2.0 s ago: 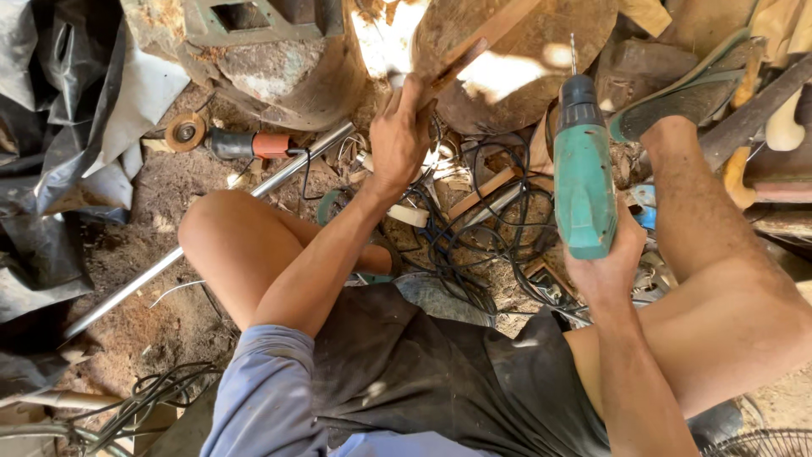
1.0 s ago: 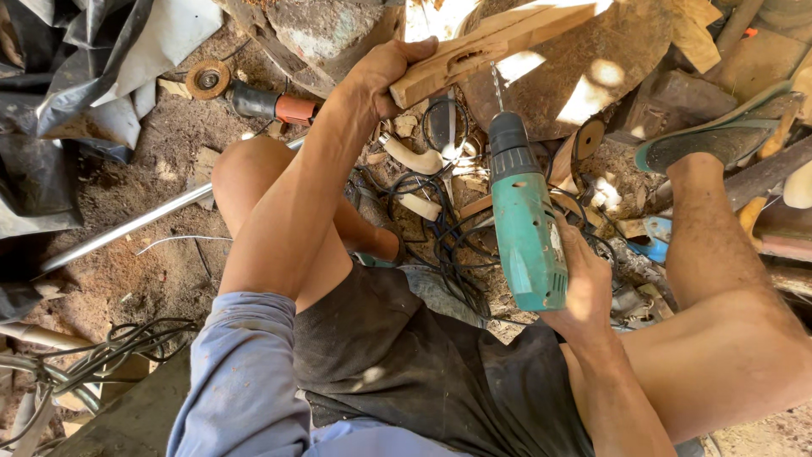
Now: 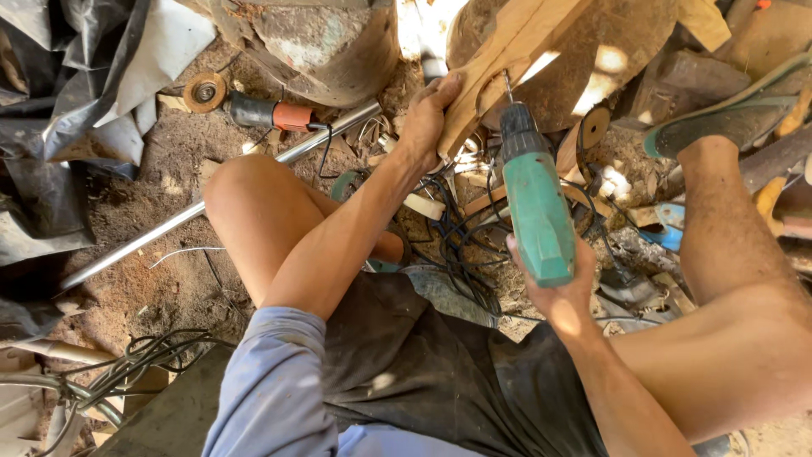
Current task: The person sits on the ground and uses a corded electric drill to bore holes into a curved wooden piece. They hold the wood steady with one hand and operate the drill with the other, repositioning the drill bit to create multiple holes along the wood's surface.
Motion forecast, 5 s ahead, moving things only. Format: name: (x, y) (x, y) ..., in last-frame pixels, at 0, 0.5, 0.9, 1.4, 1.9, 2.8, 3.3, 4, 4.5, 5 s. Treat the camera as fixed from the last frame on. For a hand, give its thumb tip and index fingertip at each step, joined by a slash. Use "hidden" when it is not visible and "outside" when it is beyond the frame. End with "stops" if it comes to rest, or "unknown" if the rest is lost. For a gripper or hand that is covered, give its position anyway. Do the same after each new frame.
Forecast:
teal corded electric drill: (535, 203) (510, 206) (533, 231) (603, 198) (600, 196) (585, 185) (586, 195) (532, 212) (506, 204) (520, 204)
curved wooden piece: (510, 48) (534, 48) (539, 52) (535, 64) (540, 62) (543, 55) (547, 58) (533, 55) (548, 62) (555, 73)
left hand: (456, 80)/(466, 79) (474, 89)/(455, 89) (475, 87)/(472, 94) (474, 89)/(470, 101) (477, 92)/(460, 90) (480, 90)/(461, 91) (486, 89)/(463, 88) (471, 70)/(467, 90) (486, 77)/(464, 70) (485, 84)/(472, 87)
right hand: (510, 242)/(532, 212) (506, 256)/(539, 200) (564, 245)/(559, 211) (566, 227)/(565, 198) (564, 223)/(558, 203) (569, 206)/(548, 193) (556, 219)/(544, 203) (536, 255)/(548, 212) (527, 249)/(542, 189) (545, 254)/(554, 192)

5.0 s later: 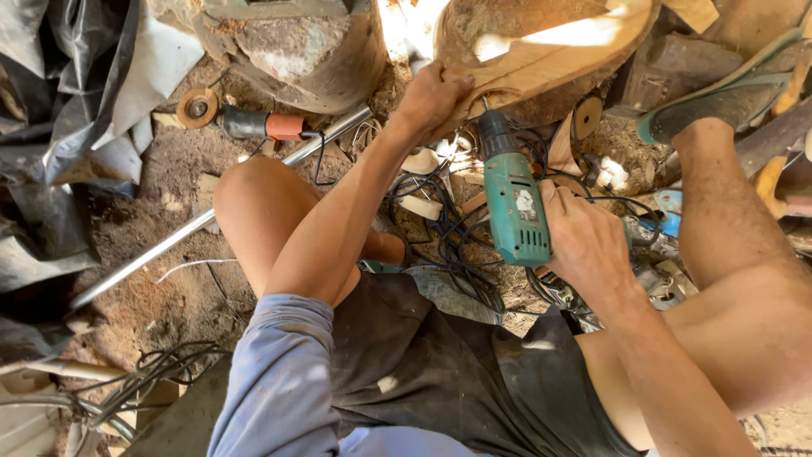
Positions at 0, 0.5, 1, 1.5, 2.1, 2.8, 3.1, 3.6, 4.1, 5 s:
teal corded electric drill: (513, 199) (520, 217) (599, 188) (586, 188) (568, 172) (560, 167) (560, 173) (509, 205) (497, 193) (511, 199)
curved wooden piece: (539, 63) (535, 94) (491, 50) (510, 51) (521, 57) (496, 26) (490, 19) (502, 35) (496, 39) (486, 37)
left hand: (470, 80)/(457, 84) (466, 88)/(458, 89) (442, 84)/(449, 101) (443, 85)/(439, 92) (460, 90)/(441, 101) (462, 63)/(447, 77) (461, 62)/(453, 76) (457, 64)/(454, 71) (451, 68)/(442, 75) (441, 78)/(447, 81)
right hand: (542, 247)/(546, 185) (563, 255)/(555, 191) (561, 238)/(583, 194) (551, 225)/(545, 198) (552, 194)/(536, 185) (526, 195)/(519, 176) (517, 206)/(515, 185) (515, 253)/(539, 193) (534, 235)/(530, 173) (511, 256)/(533, 200)

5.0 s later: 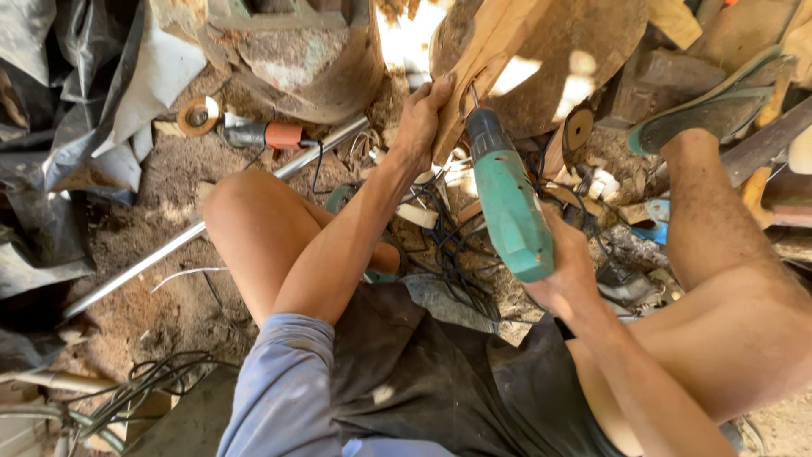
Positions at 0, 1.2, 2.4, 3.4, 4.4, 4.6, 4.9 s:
teal corded electric drill: (510, 203) (571, 190) (577, 178) (525, 199) (691, 177) (682, 179) (747, 190)
curved wooden piece: (490, 44) (504, 65) (510, 46) (504, 46) (517, 66) (519, 69) (608, 73)
left hand: (444, 82)/(450, 86) (452, 92)/(452, 97) (471, 77)/(461, 79) (463, 62)/(445, 50) (490, 64)/(517, 34) (507, 58)/(525, 44) (577, 116)/(574, 69)
right hand: (508, 260)/(532, 204) (533, 218)/(532, 200) (543, 207)/(536, 189) (527, 247)/(550, 185) (634, 209)/(667, 186) (630, 206)/(661, 184) (671, 208)/(709, 184)

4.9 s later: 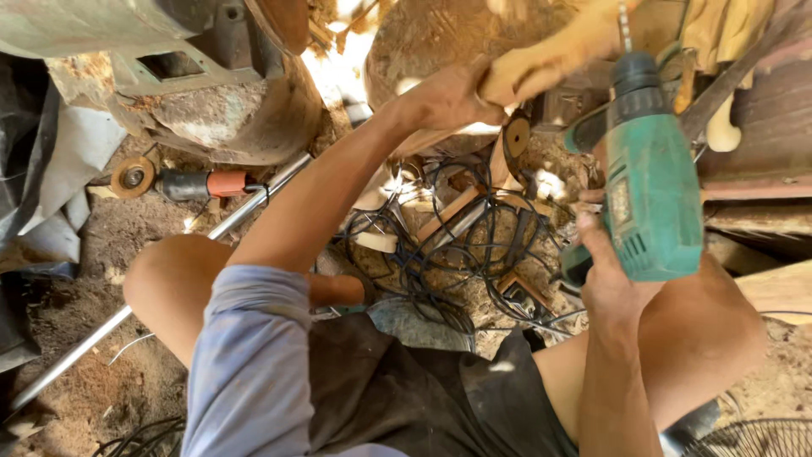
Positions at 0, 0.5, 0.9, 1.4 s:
teal corded electric drill: (650, 188) (523, 227) (460, 220) (432, 216)
curved wooden piece: (520, 74) (397, 114) (359, 121) (371, 118)
left hand: (496, 121)/(489, 72) (389, 152)/(382, 117) (365, 153)/(347, 121) (370, 156)/(351, 122)
right hand: (582, 214)/(615, 185) (521, 259)/(523, 234) (469, 257)/(465, 224) (459, 265)/(458, 200)

